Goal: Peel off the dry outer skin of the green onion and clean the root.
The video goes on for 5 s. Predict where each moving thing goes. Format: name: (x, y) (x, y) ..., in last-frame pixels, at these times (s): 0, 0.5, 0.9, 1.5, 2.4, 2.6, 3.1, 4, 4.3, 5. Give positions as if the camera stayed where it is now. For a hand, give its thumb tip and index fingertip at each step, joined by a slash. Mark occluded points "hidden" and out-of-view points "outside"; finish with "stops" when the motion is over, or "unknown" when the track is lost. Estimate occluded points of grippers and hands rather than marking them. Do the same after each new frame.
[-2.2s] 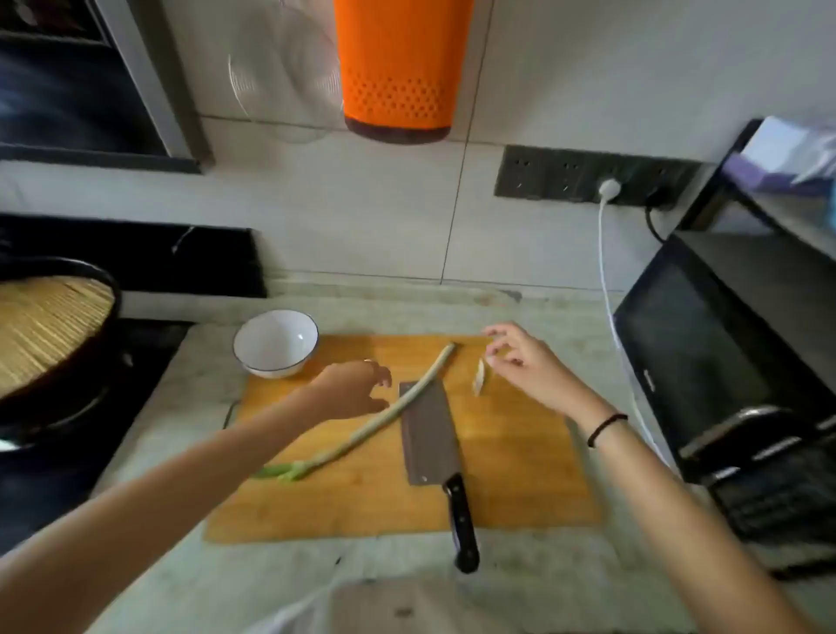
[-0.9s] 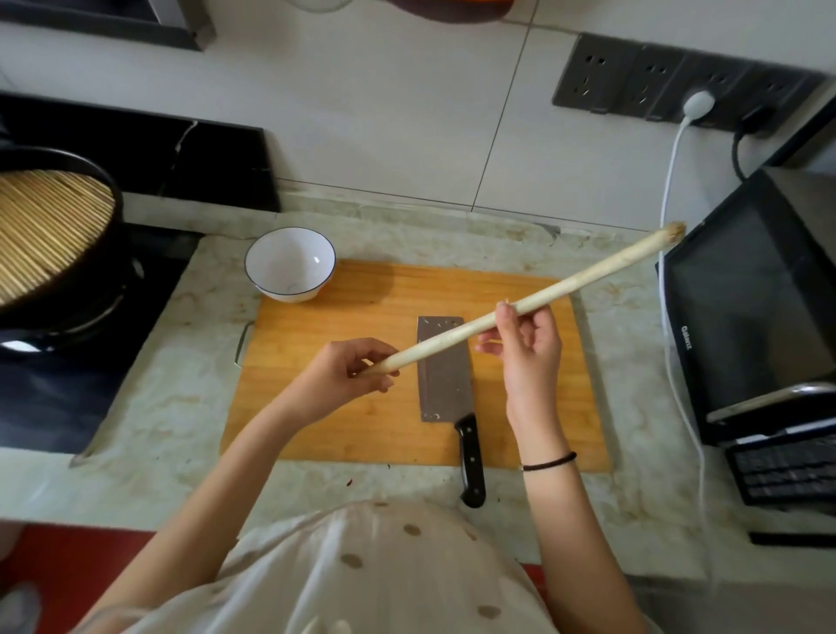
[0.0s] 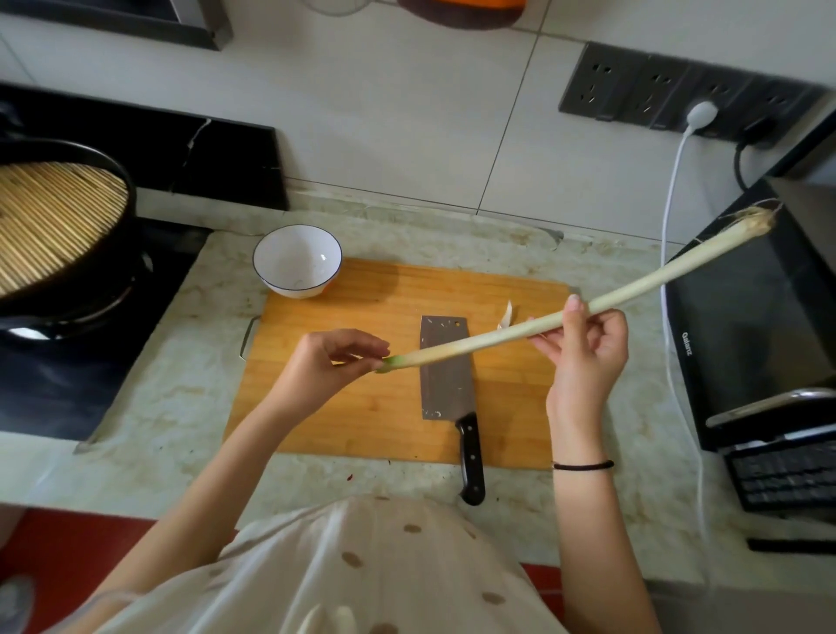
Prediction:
green onion: (549, 322) (574, 318) (518, 330) (463, 334) (419, 322) (416, 323) (408, 334) (445, 330) (500, 338) (551, 315)
crumpled papery onion skin: hidden hidden hidden hidden hidden hidden hidden (400, 331) (417, 336) (349, 291)
left hand: (382, 365)/(388, 350) (411, 356)/(411, 338) (384, 328)/(380, 324) (348, 323)/(341, 328) (349, 307)/(336, 302) (339, 304)/(330, 297) (315, 296)/(320, 299) (383, 335)/(388, 339) (397, 323)/(396, 327) (355, 291)/(367, 297)
right hand: (578, 298)/(577, 314) (572, 307)/(574, 314) (547, 325)/(535, 327) (495, 337)/(498, 332) (480, 345)/(484, 343) (474, 347)/(476, 341) (454, 352)/(442, 341) (438, 329)/(438, 319) (483, 323)/(480, 317) (554, 289)/(529, 304)

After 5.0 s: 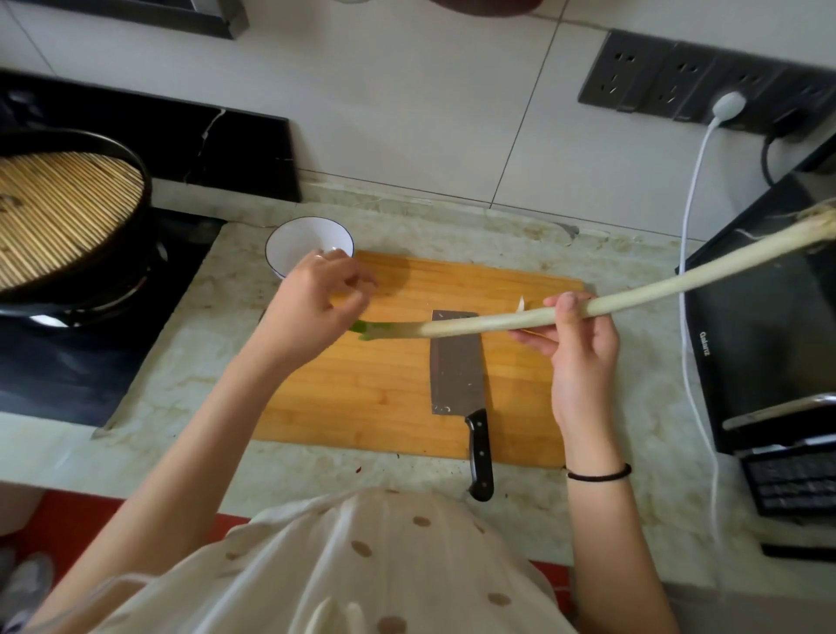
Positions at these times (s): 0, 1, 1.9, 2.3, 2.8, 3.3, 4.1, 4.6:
green onion: (568, 312) (544, 280) (543, 303) (535, 307) (551, 276) (473, 267) (510, 323) (464, 333)
crumpled papery onion skin: (362, 285) hidden hidden hidden hidden (432, 304) (411, 310) (388, 301)
left hand: (367, 285)/(379, 291) (436, 342)/(436, 351) (419, 312)/(420, 297) (403, 311)/(404, 310) (413, 321)/(413, 323) (425, 303)/(432, 283) (420, 294)/(416, 277) (452, 304)/(454, 309)
right hand: (573, 286)/(545, 301) (547, 239)/(544, 257) (503, 299)/(523, 293) (485, 298)/(512, 295) (466, 298)/(484, 276) (461, 265)/(458, 242) (508, 332)/(502, 331) (467, 356)/(467, 346)

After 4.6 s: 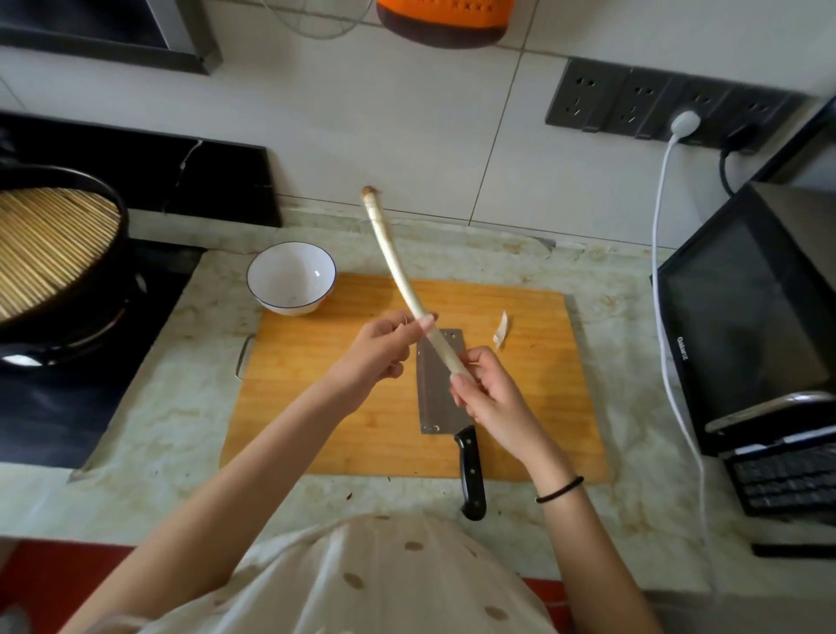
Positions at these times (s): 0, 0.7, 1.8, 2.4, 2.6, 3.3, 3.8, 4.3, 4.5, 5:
green onion: (447, 353) (493, 351) (494, 347) (500, 349) (494, 352) (483, 357) (519, 351) (564, 365) (574, 381) (591, 388)
crumpled papery onion skin: (370, 325) (336, 315) (356, 320) (371, 349) (381, 358) (364, 316) (359, 328) (404, 308) (471, 325) (520, 325)
left hand: (433, 325)/(436, 329) (371, 301)/(372, 297) (379, 318)/(384, 328) (387, 315)/(388, 334) (409, 309)/(407, 343) (406, 310)/(396, 321) (377, 312)/(370, 320) (398, 300)/(407, 300) (478, 308)/(479, 312) (514, 342)/(532, 313)
right hand: (451, 375)/(450, 366) (498, 361)/(499, 349) (506, 364)/(500, 362) (517, 363)/(511, 355) (510, 367)/(505, 358) (505, 377)/(487, 385) (537, 369)/(529, 372) (566, 374)/(553, 391) (571, 377)/(557, 391) (589, 382)/(573, 388)

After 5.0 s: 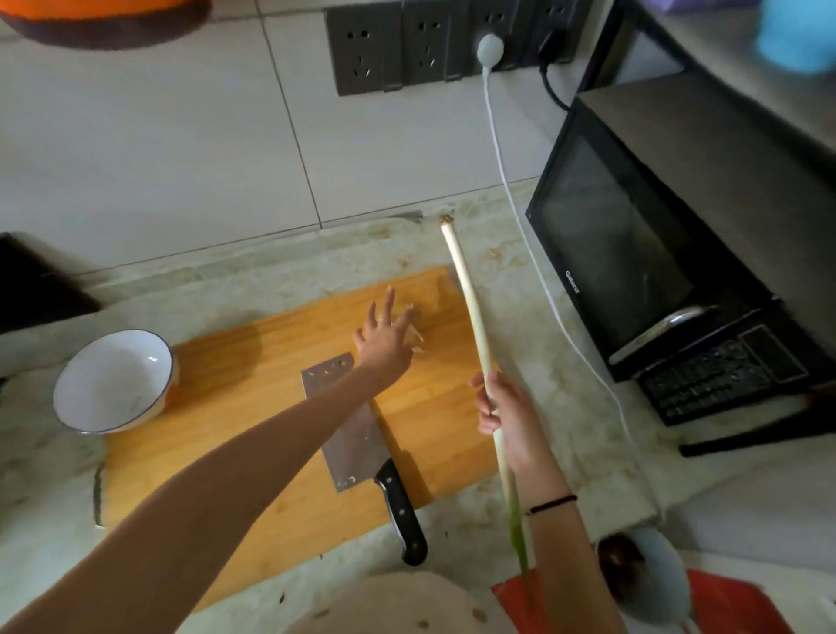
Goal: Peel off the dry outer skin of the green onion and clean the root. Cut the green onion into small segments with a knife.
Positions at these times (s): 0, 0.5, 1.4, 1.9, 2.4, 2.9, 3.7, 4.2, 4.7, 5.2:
green onion: (489, 379) (485, 377) (227, 458) (236, 505) (231, 527) (226, 556) (225, 557) (226, 556) (222, 553) (219, 546)
cleaver with black handle: (357, 447) (357, 447) (359, 447) (419, 415) (355, 423) (343, 444) (340, 445) (341, 442) (342, 420) (345, 424)
crumpled papery onion skin: (406, 327) (432, 315) (428, 322) stops
left hand: (407, 346)/(415, 308) (434, 314)/(414, 294) (223, 467)/(240, 426) (239, 505)/(250, 474) (265, 487)/(309, 439) (278, 495)/(309, 444) (277, 490)/(308, 443) (277, 489)/(308, 443) (268, 490)/(302, 439) (269, 492)/(303, 438)
right hand: (486, 372)/(470, 388) (480, 355)/(462, 344) (388, 516)/(391, 504) (433, 494)/(437, 471) (393, 486)/(385, 456) (380, 502)/(369, 458) (378, 496)/(368, 453) (379, 497)/(369, 457) (377, 475)/(379, 468) (383, 482)/(387, 482)

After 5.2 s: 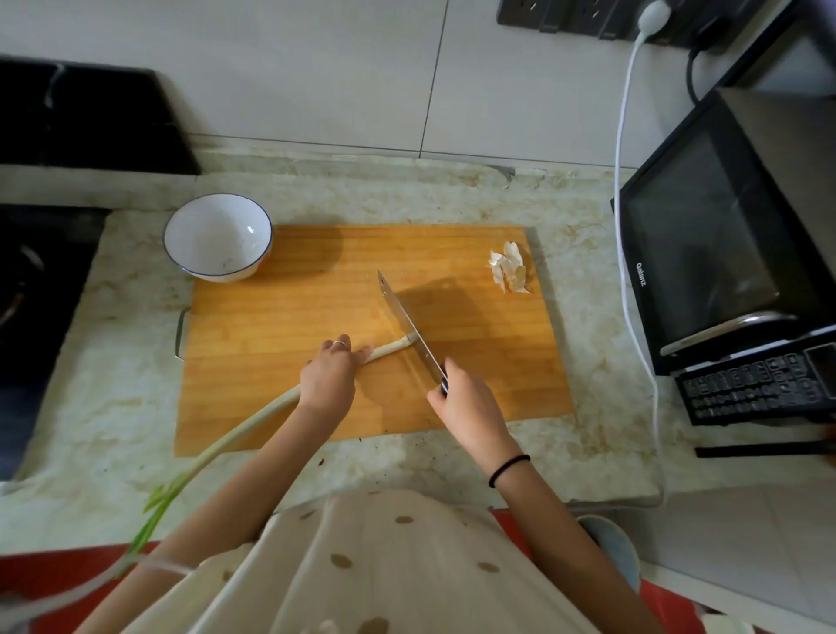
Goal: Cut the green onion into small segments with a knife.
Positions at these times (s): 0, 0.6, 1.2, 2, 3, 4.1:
green onion: (281, 401) (278, 403) (279, 409) (264, 416) (248, 425) (284, 415)
cleaver with black handle: (414, 332) (400, 317) (404, 321) (432, 281) (488, 304) (414, 349)
left hand: (332, 371)/(368, 336) (335, 370)/(366, 339) (328, 374)/(365, 342) (307, 388)/(345, 355) (283, 397)/(313, 352) (352, 365)/(383, 333)
right hand: (440, 388)/(444, 388) (426, 366)/(430, 368) (438, 369)/(451, 375) (455, 330)/(461, 343) (502, 335)/(510, 339) (453, 402)/(439, 364)

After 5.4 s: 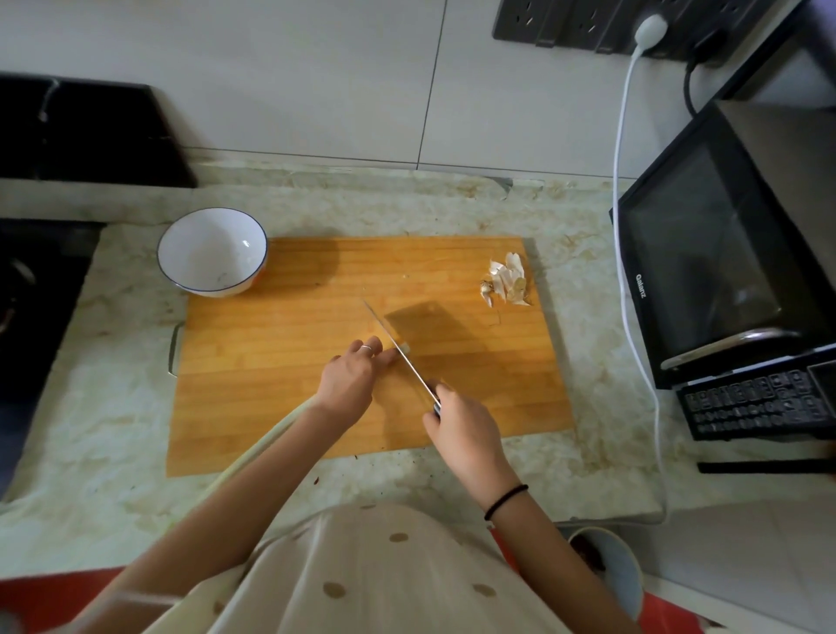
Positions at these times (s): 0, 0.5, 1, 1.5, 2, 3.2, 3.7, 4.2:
cleaver with black handle: (402, 356) (402, 336) (408, 348) (397, 359) (387, 356) (397, 359) (387, 361) (392, 349)
left hand: (358, 372)/(397, 343) (350, 369)/(399, 346) (344, 393)/(395, 369) (345, 397)/(388, 378) (351, 379)/(387, 367) (353, 394)/(388, 373) (351, 390)/(386, 372) (354, 384)/(387, 370)
right hand: (434, 406)/(433, 399) (428, 391)/(438, 397) (435, 400)/(451, 410) (431, 415)/(444, 424) (420, 406)/(419, 409) (433, 401)/(444, 420) (425, 412)/(423, 418) (418, 402)/(425, 416)

